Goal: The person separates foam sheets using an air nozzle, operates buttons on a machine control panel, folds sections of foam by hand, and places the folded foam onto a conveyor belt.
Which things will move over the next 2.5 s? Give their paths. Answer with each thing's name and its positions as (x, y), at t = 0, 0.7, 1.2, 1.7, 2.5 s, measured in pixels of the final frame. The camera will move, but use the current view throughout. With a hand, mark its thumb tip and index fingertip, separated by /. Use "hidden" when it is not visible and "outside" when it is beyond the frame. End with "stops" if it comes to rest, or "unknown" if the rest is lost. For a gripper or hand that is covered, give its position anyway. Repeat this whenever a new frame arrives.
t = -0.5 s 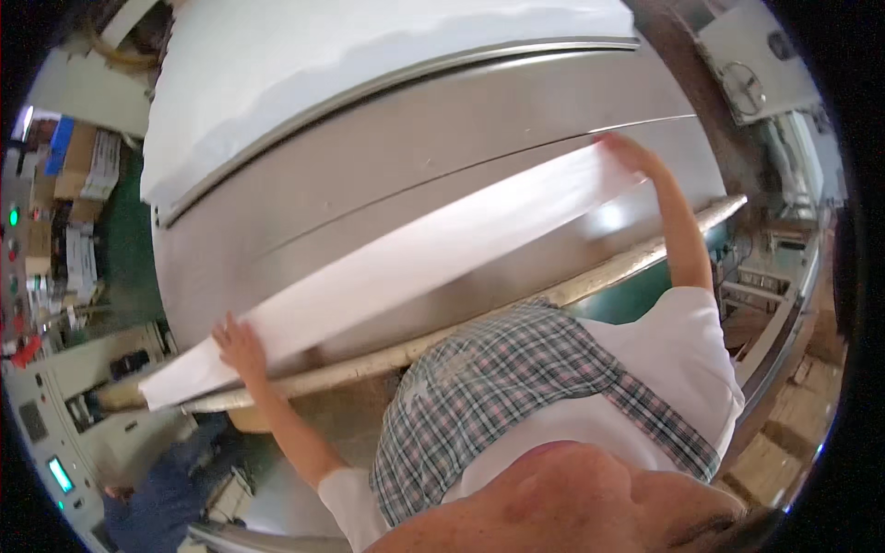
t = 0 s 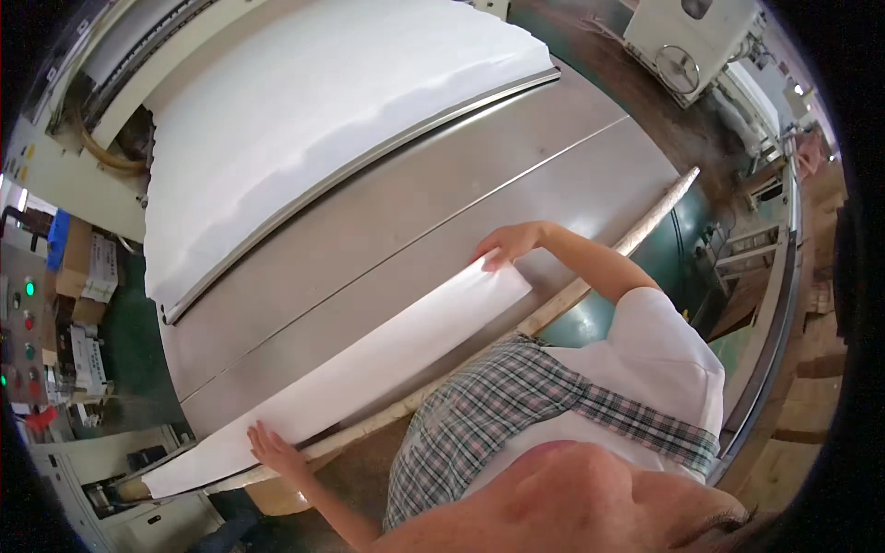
long folded white foam strip: (366, 368) (238, 454) (222, 468) (228, 462) (322, 407)
left hand: (271, 432)/(257, 423) (283, 427)/(276, 423) (316, 457)/(297, 436) (306, 454)/(302, 437) (227, 434)/(213, 432)
right hand: (486, 270)/(474, 263) (363, 363)/(353, 353) (333, 400)/(324, 384) (335, 420)/(327, 395) (593, 236)/(570, 221)

